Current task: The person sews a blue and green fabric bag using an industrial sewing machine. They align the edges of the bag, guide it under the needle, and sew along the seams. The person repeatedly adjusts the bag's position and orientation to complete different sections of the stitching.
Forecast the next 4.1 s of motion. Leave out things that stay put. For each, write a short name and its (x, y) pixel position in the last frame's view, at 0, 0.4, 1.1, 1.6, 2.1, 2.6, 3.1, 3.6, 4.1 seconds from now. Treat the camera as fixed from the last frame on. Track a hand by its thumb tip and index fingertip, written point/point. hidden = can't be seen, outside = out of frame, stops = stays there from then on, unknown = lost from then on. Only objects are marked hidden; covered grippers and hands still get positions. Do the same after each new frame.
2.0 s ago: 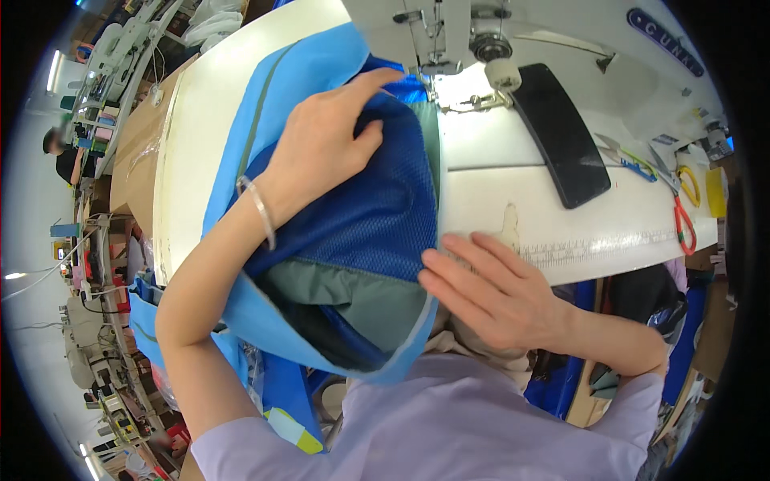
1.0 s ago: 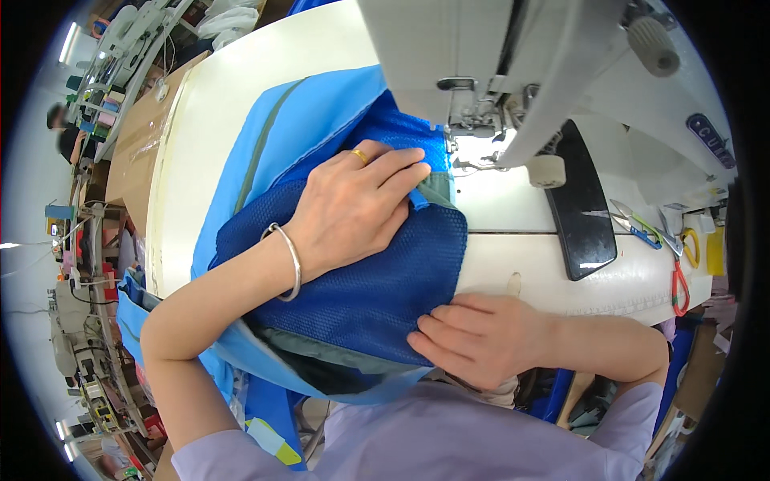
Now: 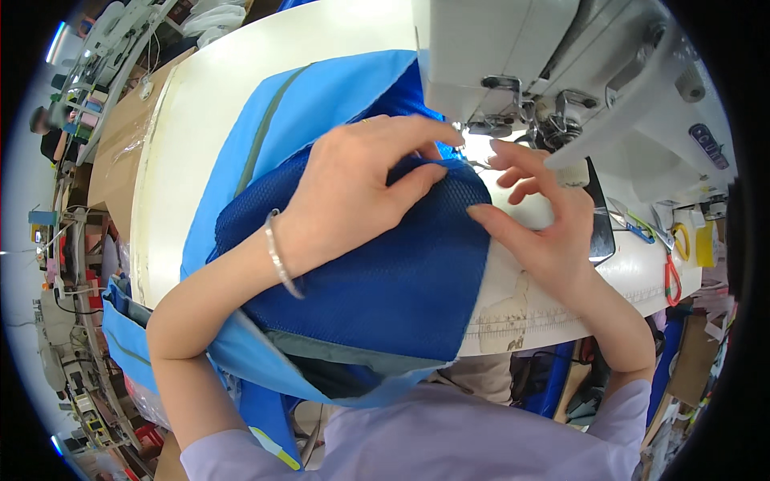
blue and green fabric bag: (340, 259) (346, 259) (338, 248) (342, 254) (338, 261) (360, 273) (343, 268) (337, 257) (332, 254)
left hand: (423, 175)/(448, 143) (458, 219)/(466, 216) (454, 225)/(453, 197) (435, 156)/(430, 148) (433, 155)/(427, 147) (403, 158)/(420, 144) (392, 174)/(432, 159) (412, 163)/(439, 153) (412, 163)/(435, 154)
right hand: (474, 206)/(485, 176) (466, 240)/(462, 221) (476, 227)/(478, 209) (432, 298)/(454, 271) (429, 300)/(447, 265) (410, 299)/(423, 253) (424, 302)/(446, 261) (434, 280)/(456, 246) (443, 278)/(467, 255)

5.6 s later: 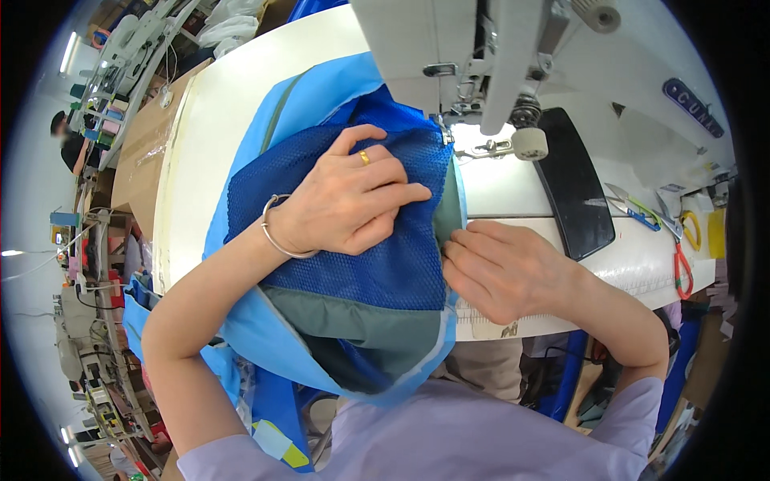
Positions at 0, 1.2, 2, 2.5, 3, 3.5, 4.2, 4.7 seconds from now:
blue and green fabric bag: (337, 259) (285, 219) (302, 213) (306, 209) (308, 211) (312, 191) (314, 194) (315, 187)
left hand: (378, 207)/(414, 195) (223, 56)/(216, 20) (397, 219)/(429, 192) (411, 202)/(439, 174) (406, 223)/(437, 199) (416, 181)/(441, 164) (342, 329)/(323, 320) (334, 305)/(322, 297)
right hand: (463, 273)/(465, 265) (449, 291)/(441, 272) (457, 302)/(446, 271) (470, 284)/(457, 256) (460, 294)/(450, 268) (464, 245)/(454, 224) (444, 222)/(444, 215) (454, 233)/(462, 227)

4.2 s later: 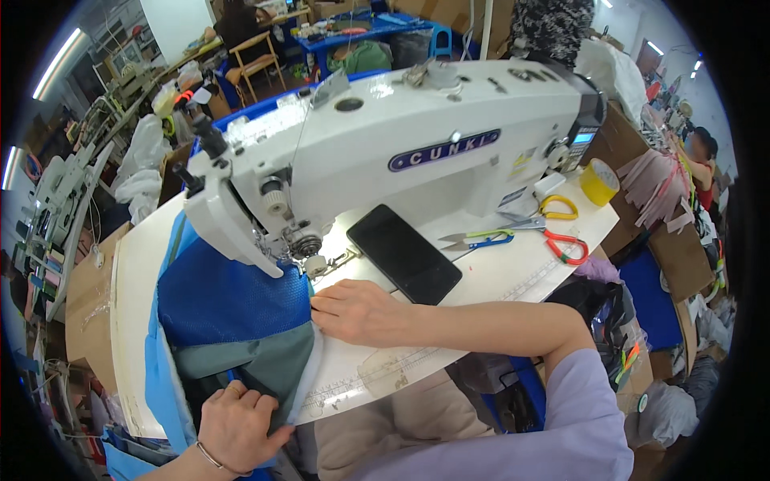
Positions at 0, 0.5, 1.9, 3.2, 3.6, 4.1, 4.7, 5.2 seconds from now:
blue and green fabric bag: (229, 331) (229, 326) (220, 332) (249, 373) (246, 372) (248, 368) (246, 372) (241, 362)
left hand: (283, 424)/(266, 420) (273, 410)/(262, 405) (279, 450)/(281, 418) (248, 345)/(269, 326) (300, 334)/(294, 306) (295, 317)/(290, 313) (312, 348)/(306, 318) (321, 353)/(313, 323)
right hand: (327, 325)/(324, 320) (338, 330)/(342, 324) (308, 409)/(286, 394) (343, 430)/(326, 418) (344, 417)/(330, 402) (342, 419)/(328, 402) (345, 421)/(330, 405) (356, 414)/(343, 401)

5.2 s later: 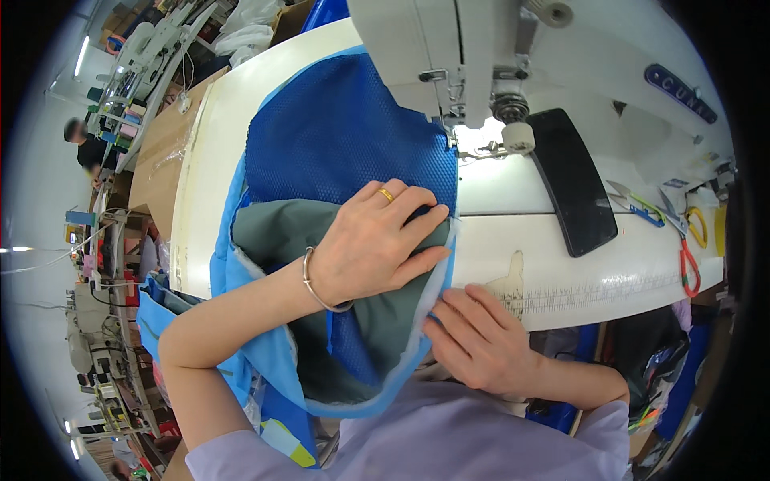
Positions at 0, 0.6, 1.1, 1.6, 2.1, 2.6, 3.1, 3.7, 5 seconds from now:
blue and green fabric bag: (331, 234) (335, 209) (345, 237) (335, 238) (341, 270) (322, 216) (336, 237) (349, 240) (344, 250)
left hand: (433, 252)/(441, 213) (435, 186)/(445, 165) (306, 144)/(313, 110) (256, 195)/(263, 212) (276, 242)/(304, 240) (219, 156)/(229, 153) (417, 168)/(424, 154) (407, 170)/(430, 159) (388, 185)/(412, 193)
right hand: (440, 339)/(434, 319) (443, 325)/(440, 298) (438, 352)/(439, 313) (395, 389)/(377, 353) (427, 361)/(428, 349) (400, 365)/(390, 348) (392, 394)/(382, 376) (397, 360)/(395, 335) (450, 326)/(442, 304)

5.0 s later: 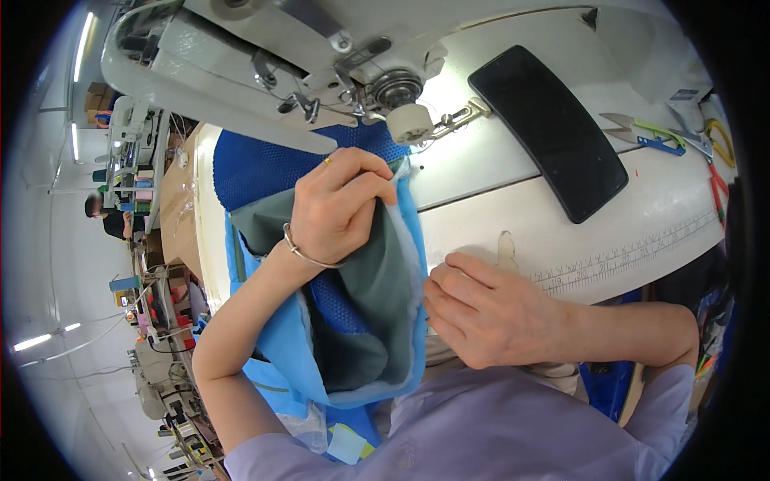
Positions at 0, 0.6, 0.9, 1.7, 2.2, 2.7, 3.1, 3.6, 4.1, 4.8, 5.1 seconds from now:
blue and green fabric bag: (327, 271) (327, 273) (326, 262) (321, 228) (320, 228) (317, 223) (319, 223) (320, 224) (304, 248) (303, 302) (337, 271)
left hand: (358, 193)/(381, 196) (381, 196)/(411, 179) (381, 202)/(410, 175) (398, 184)/(420, 155) (391, 186)/(420, 153) (381, 181)/(413, 146) (395, 181)/(415, 147) (388, 175)/(420, 145) (211, 241)/(214, 228) (195, 324)/(216, 300) (242, 279)/(279, 264)
right hand: (456, 321)/(442, 300) (468, 304)/(461, 281) (468, 296)/(455, 274) (461, 275)/(439, 262) (463, 273)/(438, 252) (462, 272)/(437, 250) (461, 273)/(434, 250) (464, 263)/(439, 238) (450, 257)/(426, 237) (429, 394)/(416, 386) (476, 342)/(469, 329)

